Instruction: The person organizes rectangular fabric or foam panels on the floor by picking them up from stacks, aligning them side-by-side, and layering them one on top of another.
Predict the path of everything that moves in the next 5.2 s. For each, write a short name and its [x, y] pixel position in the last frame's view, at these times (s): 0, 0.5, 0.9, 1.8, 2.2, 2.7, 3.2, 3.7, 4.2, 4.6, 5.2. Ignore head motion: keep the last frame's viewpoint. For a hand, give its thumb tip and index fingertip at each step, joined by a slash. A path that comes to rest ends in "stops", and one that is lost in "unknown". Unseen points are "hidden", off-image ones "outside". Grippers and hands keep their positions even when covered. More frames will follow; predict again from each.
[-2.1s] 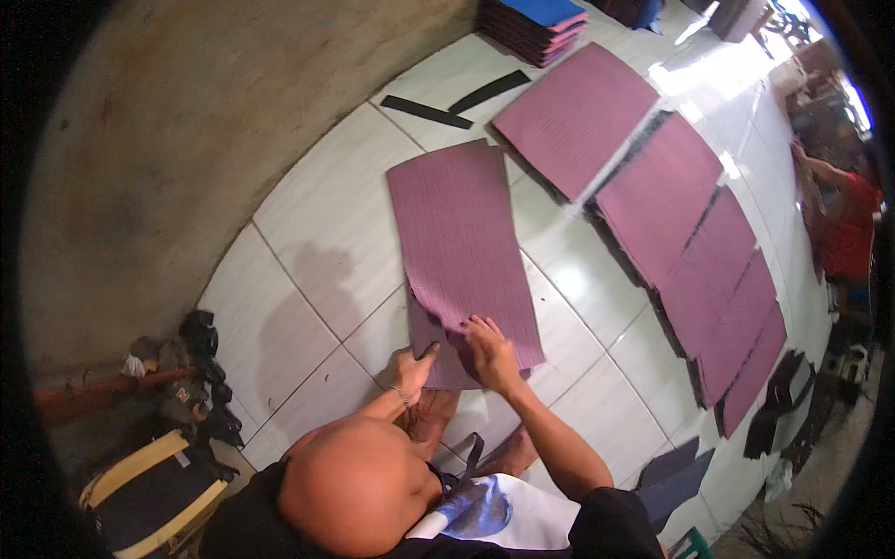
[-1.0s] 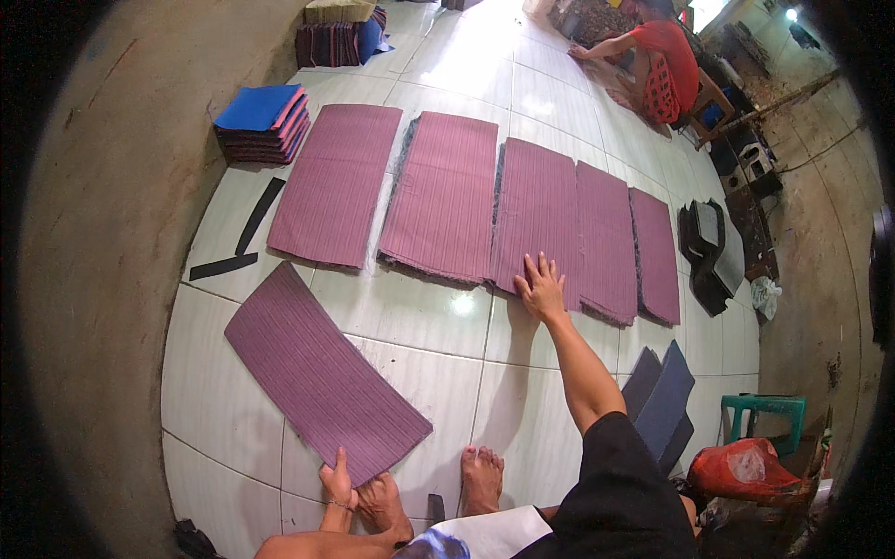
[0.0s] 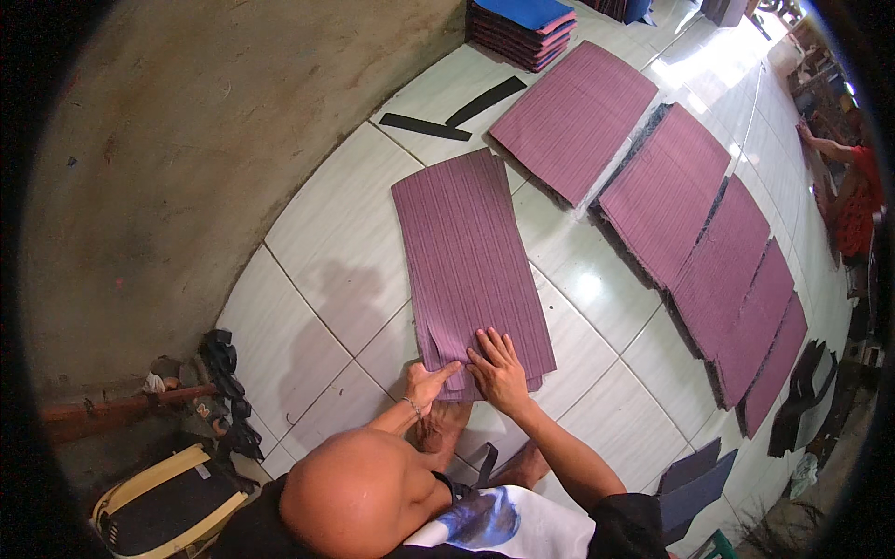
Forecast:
stack of purple striped fabric panels: [471, 277] [458, 302] [470, 275] [458, 276] [455, 277] [467, 271] [460, 279] [458, 276] [452, 274] [434, 269] [452, 276]
purple striped panel with black backing: [473, 266] [562, 242] [841, 283] [757, 322] stops
purple striped panel with black backing: hidden hidden hidden hidden hidden [482, 268] [697, 291] [815, 373] [775, 374] [775, 366] [778, 368]
left hand: [460, 371]/[455, 359] [441, 353]/[438, 344] [447, 349]/[445, 343] [431, 350]/[429, 345] [419, 362]/[422, 348] [453, 355]/[448, 347] [436, 353]/[438, 352] [429, 341]/[432, 347] [434, 340]/[430, 341] [413, 338]/[417, 341] [425, 352]/[429, 347]
right hand: [468, 371]/[470, 346] [638, 262]/[629, 257] [858, 333]/[860, 316] [721, 346]/[734, 342] [687, 329]/[700, 318] [476, 372]/[469, 356] [779, 327]/[778, 313] [817, 418]/[825, 405] [747, 392]/[754, 390] [761, 364]/[767, 363] [774, 342]/[790, 336]

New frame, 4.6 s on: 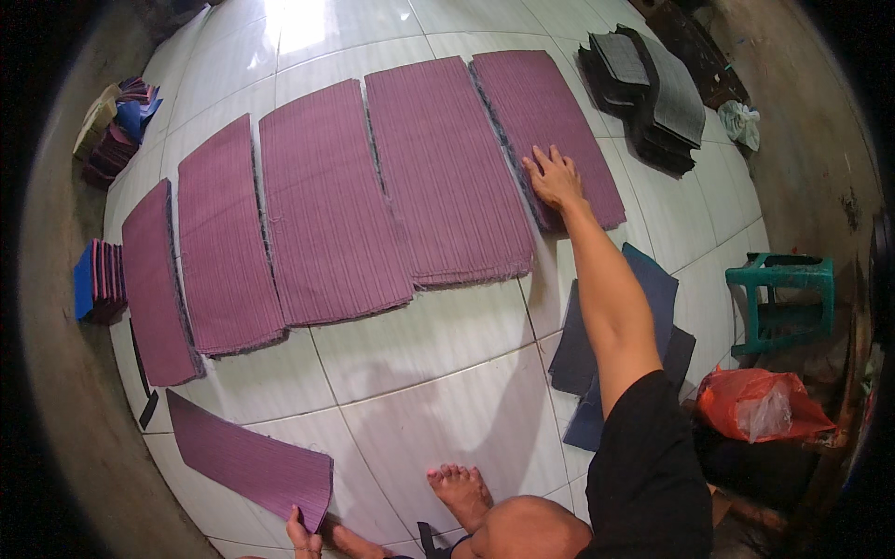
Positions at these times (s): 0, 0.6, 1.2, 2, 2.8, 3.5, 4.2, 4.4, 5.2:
stack of purple striped fabric panels: [249, 461] [256, 455] [256, 439] [262, 443] [262, 439] [239, 444] [233, 445] [224, 436] [260, 439]
purple striped panel with black backing: hidden hidden [225, 466] [78, 196] [153, 295] [152, 307] stops
purple striped panel with black backing: hidden hidden hidden hidden hidden [225, 455] [218, 464] [211, 454] [148, 204]
left hand: [293, 505]/[300, 501] [304, 506]/[305, 498] [317, 489]/[318, 484] [311, 497]/[322, 496] [312, 497]/[316, 494] [280, 471]/[285, 466] [277, 467]/[281, 460] [282, 463]/[287, 456] [315, 497]/[316, 490]
right hand: [525, 162]/[539, 146] [474, 154]/[489, 115] [314, 506]/[292, 487] unknown

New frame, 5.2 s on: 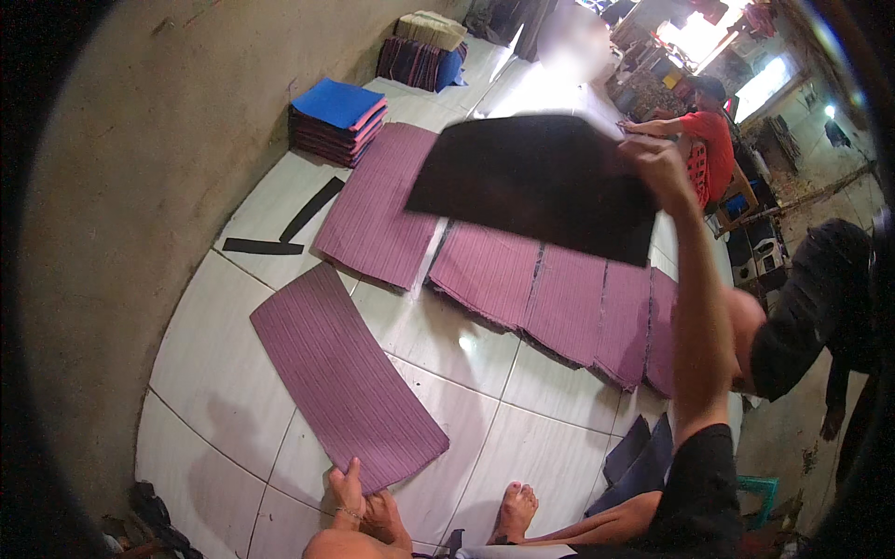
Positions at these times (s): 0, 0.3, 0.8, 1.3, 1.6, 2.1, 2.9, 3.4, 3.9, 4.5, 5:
stack of purple striped fabric panels: [345, 377] [341, 378] [340, 378] [338, 378] [334, 383] [340, 379] [333, 374] [349, 411] [334, 380] stops
purple striped panel with black backing: [538, 182] [544, 152] [492, 239] [491, 234] [484, 236] [487, 228] [485, 238] stops
purple striped panel with black backing: hidden hidden hidden hidden hidden hidden [342, 365] [345, 347] [644, 191] [566, 279] [562, 270]
right hand: [626, 148]/[616, 146] [547, 179]/[547, 182] [473, 288]/[485, 268] [473, 294]/[486, 268] [457, 291]/[470, 267] [459, 275]/[474, 251] [374, 454]/[371, 440] [402, 389]/[395, 390] [668, 232]/[665, 216] [533, 337]/[547, 315] [534, 320]/[551, 300]

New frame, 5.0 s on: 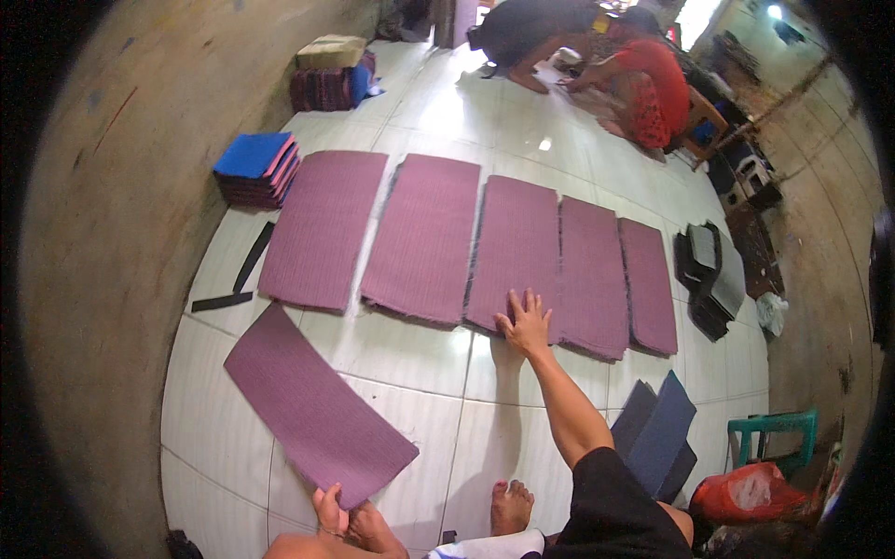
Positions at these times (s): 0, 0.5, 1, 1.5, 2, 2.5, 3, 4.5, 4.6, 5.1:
stack of purple striped fabric panels: [315, 405] [316, 405] [336, 445] [327, 393] [320, 408] [320, 417] [318, 403] [320, 408] [300, 413] [342, 406]
purple striped panel with black backing: hidden [306, 403] [326, 378] [346, 381] [332, 399] [375, 339] [668, 209] [608, 290] [588, 277] [599, 287]
left hand: [335, 483]/[335, 473] [346, 472]/[349, 481] [333, 472]/[339, 474] [338, 469]/[341, 472] [343, 474]/[344, 481] [338, 469]/[344, 471] [350, 476]/[354, 479] [322, 468]/[324, 473] [315, 482]/[309, 475] [383, 472]/[382, 473]
right hand: [501, 314]/[517, 290] [353, 481]/[346, 461] [466, 304]/[455, 294] [366, 418]/[355, 372] [379, 421]/[364, 373] [463, 317]/[463, 310] [736, 151]/[734, 142] [581, 332]/[593, 310] [566, 322]/[577, 300] [402, 493]/[390, 460]

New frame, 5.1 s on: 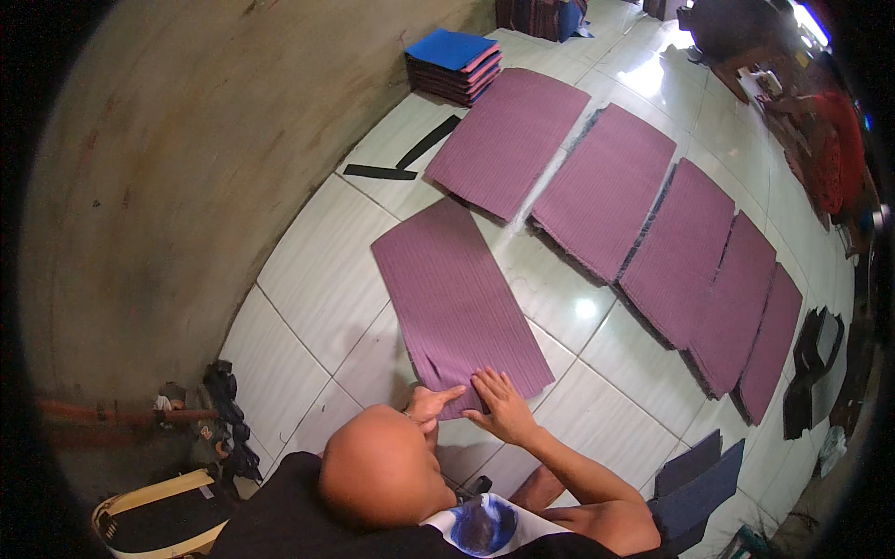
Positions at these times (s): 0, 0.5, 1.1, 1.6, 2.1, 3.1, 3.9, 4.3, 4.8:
stack of purple striped fabric panels: [456, 307] [467, 341] hidden hidden hidden [448, 316] stops
purple striped panel with black backing: [459, 303] [495, 295] [851, 315] [770, 349] [768, 346] stops
purple striped panel with black backing: hidden hidden hidden hidden hidden [448, 311] [595, 115] [555, 83] [500, 145]
right hand: [469, 413]/[477, 377] [595, 349]/[591, 342] unknown

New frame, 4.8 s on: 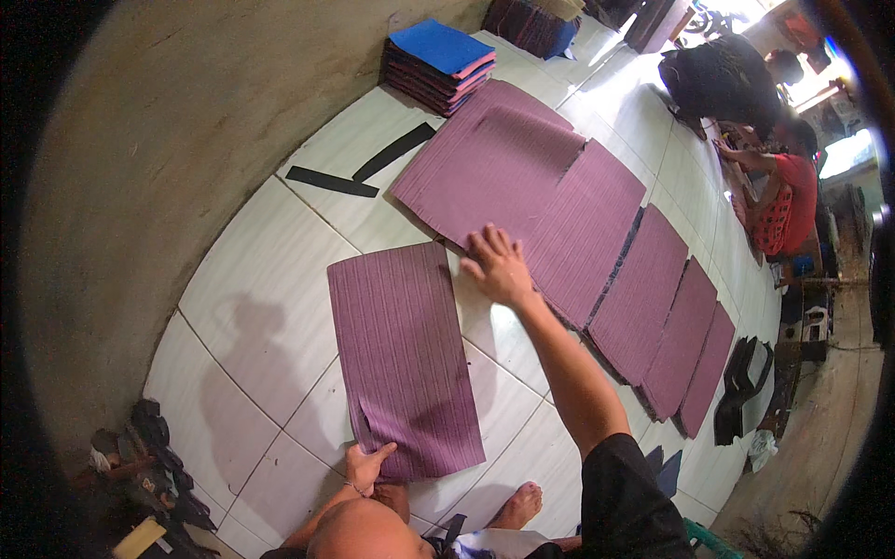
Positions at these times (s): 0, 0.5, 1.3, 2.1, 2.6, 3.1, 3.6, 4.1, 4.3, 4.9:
stack of purple striped fabric panels: [403, 361] [401, 360] [404, 361] [406, 361] [402, 361] [405, 362] [394, 378] [394, 359] stops
purple striped panel with black backing: [489, 182] [497, 171] [527, 191] [486, 168] stops
purple striped panel with black backing: hidden hidden hidden hidden hidden [401, 358] [488, 334] [632, 155] [596, 227] [589, 223]
left hand: [394, 446]/[387, 439] [393, 447]/[386, 440] [395, 445]/[388, 439] [391, 446]/[385, 440] [390, 446]/[384, 441] [385, 447]/[389, 442] [372, 435]/[373, 431] [370, 433]/[369, 427] [372, 426]/[367, 419] [368, 427]/[363, 419]
right hand: [461, 269]/[475, 236] [531, 203]/[525, 190] [509, 268]/[513, 242] [487, 261]/[473, 231] [462, 257]/[467, 215] [425, 372]/[425, 330] [558, 317]/[549, 318] [651, 186]/[645, 173] [554, 256]/[556, 244] [532, 261]/[548, 237]

